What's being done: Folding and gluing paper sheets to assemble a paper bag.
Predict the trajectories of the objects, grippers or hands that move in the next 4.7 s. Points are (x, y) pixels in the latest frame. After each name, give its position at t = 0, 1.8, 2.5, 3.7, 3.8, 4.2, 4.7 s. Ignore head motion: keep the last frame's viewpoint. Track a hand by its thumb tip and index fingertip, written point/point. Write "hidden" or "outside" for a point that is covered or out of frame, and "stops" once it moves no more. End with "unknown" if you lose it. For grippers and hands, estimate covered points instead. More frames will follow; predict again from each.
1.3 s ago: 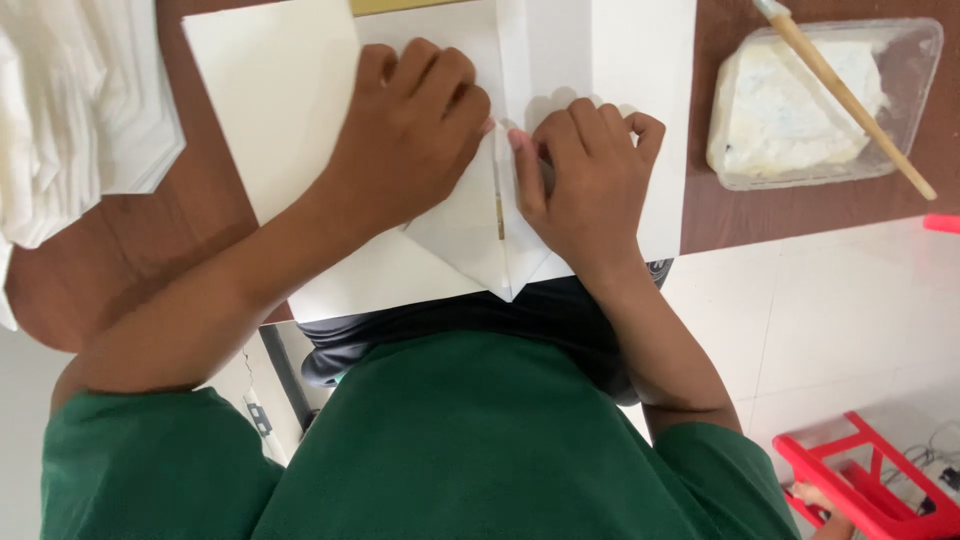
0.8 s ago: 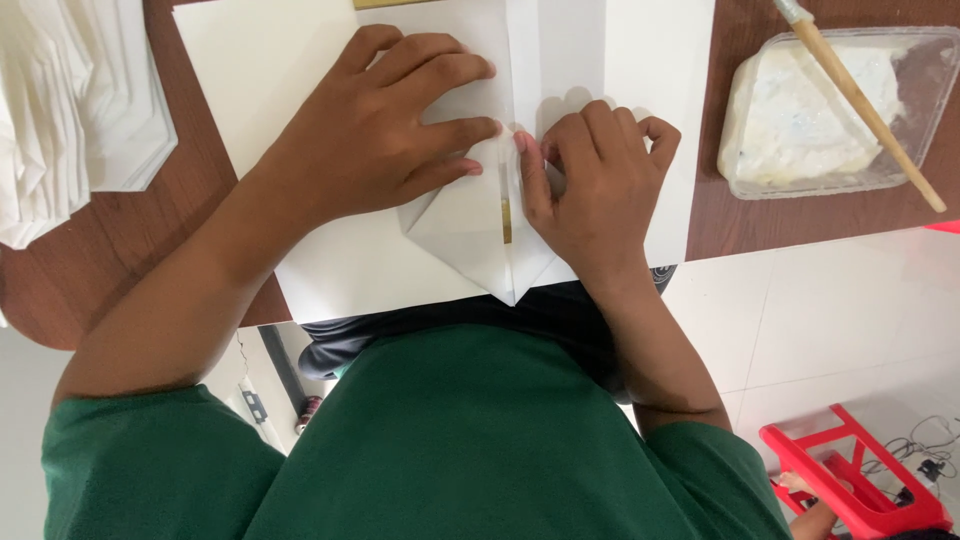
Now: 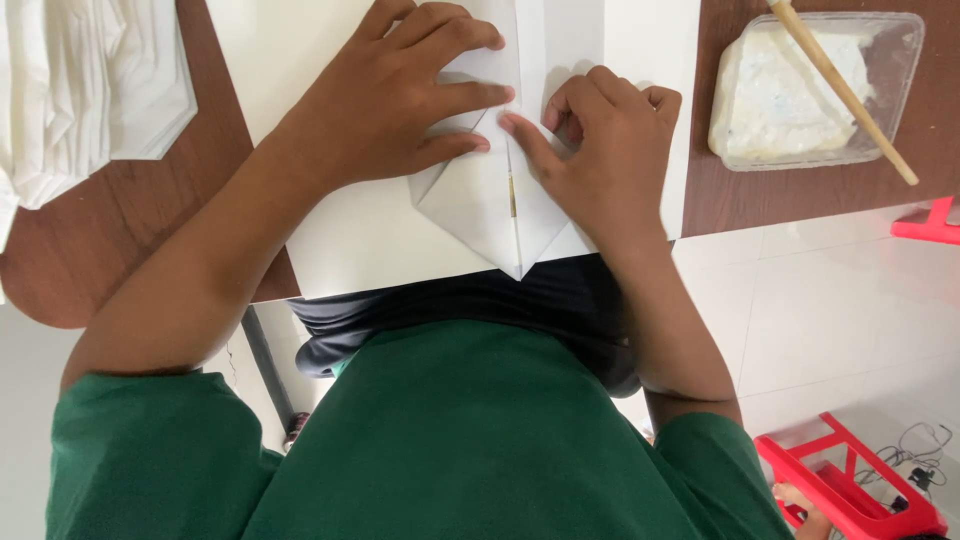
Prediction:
left hand: (489, 142)/(495, 96) (512, 79)/(487, 77) (474, 156)/(441, 142) (445, 156)/(447, 155) (447, 157)/(450, 153) (445, 161)/(447, 150) (477, 166)/(453, 143)
right hand: (509, 113)/(557, 128) (495, 306)/(492, 253) (529, 138)/(545, 115) (548, 140)/(553, 122) (517, 175)/(527, 136) (503, 165)/(502, 181) (526, 136)/(533, 123)

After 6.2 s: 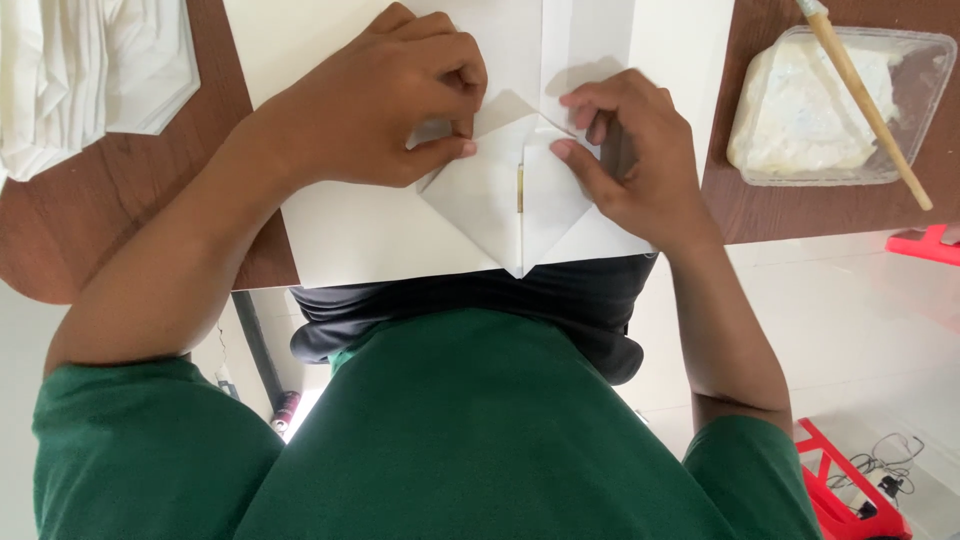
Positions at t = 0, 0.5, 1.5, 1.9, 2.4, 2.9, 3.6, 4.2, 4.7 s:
white folded paper bag: (522, 129) (522, 123) (523, 124) (525, 127) (526, 134) (523, 79) stops
wooden-handled glue brush: (859, 90) (859, 90) (859, 90) (859, 90) (859, 90) (853, 102) (870, 328) (759, 322) (752, 319)
clear plastic tub of white glue: (840, 106) (840, 106) (840, 106) (840, 106) (840, 106) (840, 106) (859, 116) (833, 118) (834, 114)
left hand: (470, 149)/(449, 138) (485, 120)/(504, 76) (489, 156)/(508, 81) (499, 156)/(504, 78) (487, 162)/(527, 76) (541, 165)/(574, 39) (792, 208)/(841, 27) (768, 189)/(809, 79) (778, 183)/(805, 80)
right hand: (557, 142)/(566, 106) (564, 117)/(546, 103) (559, 137)/(550, 113) (499, 255)/(494, 182) (598, 299)/(589, 280) (864, 105)/(873, 107) (936, 329)/(948, 306) (814, 276)/(813, 271) (805, 276)/(811, 263)

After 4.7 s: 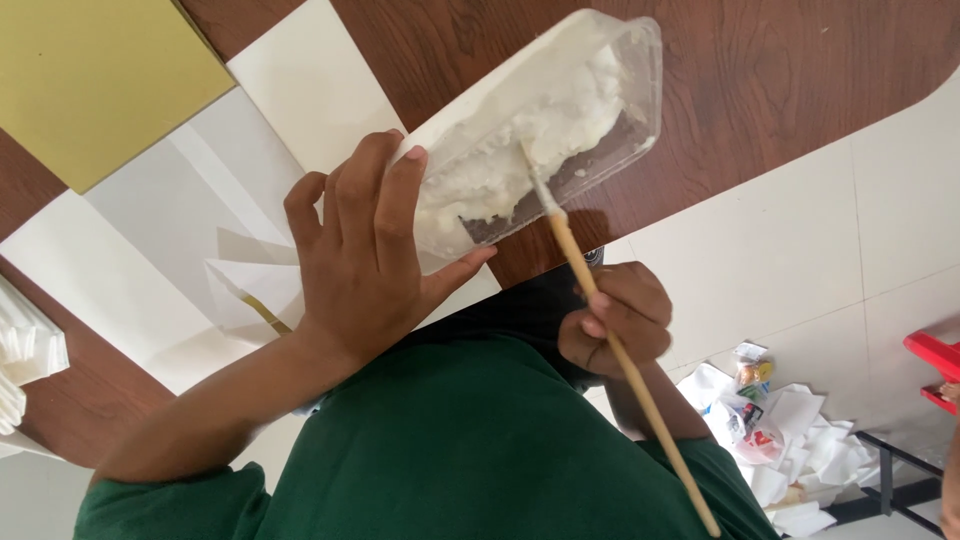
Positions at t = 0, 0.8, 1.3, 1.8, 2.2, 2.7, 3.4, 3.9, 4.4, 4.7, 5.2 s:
white folded paper bag: (214, 229) (214, 229) (214, 229) (214, 229) (263, 274) (273, 264) (281, 261) (280, 260) (275, 258) stops
wooden-handled glue brush: (615, 339) (625, 343) (703, 249) (715, 294) (541, 330) (439, 379) (423, 353) (471, 361) (459, 389) (469, 383) (521, 330)
clear plastic tub of white glue: (530, 135) (525, 131) (533, 121) (536, 102) stops
left hand: (500, 238)/(415, 160) (500, 240)/(412, 154) (509, 244)/(403, 101) (162, 271)/(161, 251) (223, 280)/(207, 281) (226, 253)/(199, 266) (223, 242)/(212, 259) (226, 241)/(214, 258) (227, 243)/(203, 262) (226, 245)/(205, 261) (229, 242)/(196, 265)
right hand: (593, 315)/(595, 298) (584, 314)/(591, 303) (710, 269)/(688, 246) (677, 353)/(668, 336) (411, 420)/(439, 365) (334, 374)/(297, 404) (320, 384)/(312, 390) (295, 366)/(302, 351) (315, 383)/(322, 365) (314, 379)/(331, 354) (348, 356)/(366, 328)

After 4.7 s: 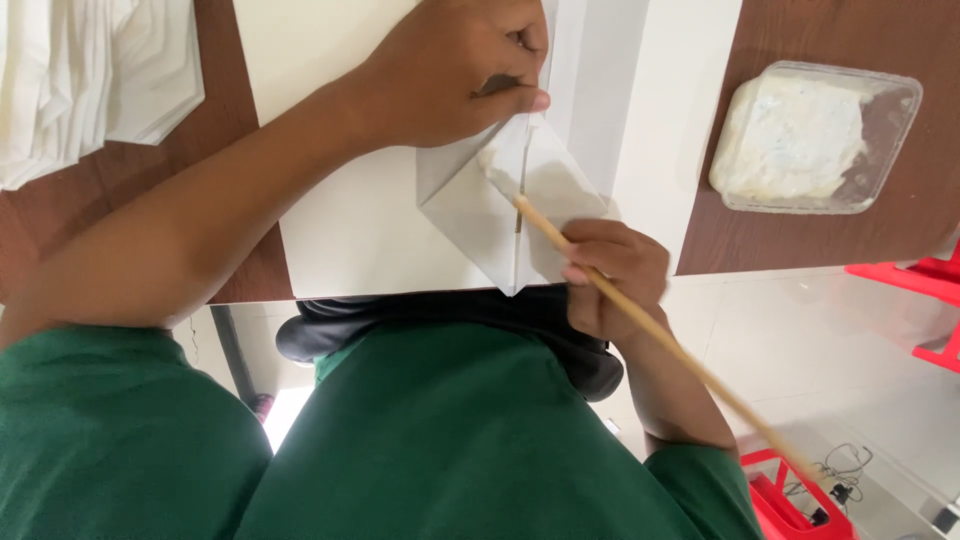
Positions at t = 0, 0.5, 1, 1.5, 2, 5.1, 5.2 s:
wooden-handled glue brush: (653, 330) (760, 287) (758, 171) (769, 166) (743, 191) (679, 311) (687, 311)
right hand: (575, 265)/(568, 253) (676, 247)/(662, 235) (707, 156)/(691, 148) (716, 153)/(695, 158) (676, 179)/(658, 181) (623, 249)/(628, 237) (632, 250)/(636, 237)

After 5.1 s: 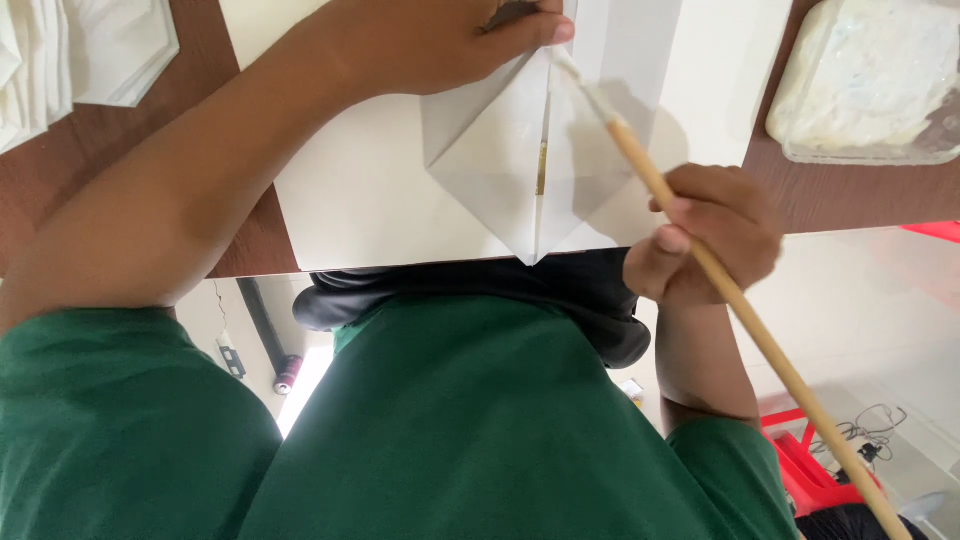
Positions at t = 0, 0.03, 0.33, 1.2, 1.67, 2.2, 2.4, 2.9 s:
white folded paper bag: (546, 105) (546, 105) (545, 103) (567, 94) stops
wooden-handled glue brush: (730, 293) (740, 293) (762, 282) (848, 193) (791, 298) (889, 138) (940, 96) outside
right hand: (666, 221)/(670, 205) (676, 223)/(680, 204) (687, 208)/(674, 194) (851, 185)/(848, 183) (725, 279)/(741, 263) (919, 230)/(931, 234) (957, 204)/outside outside

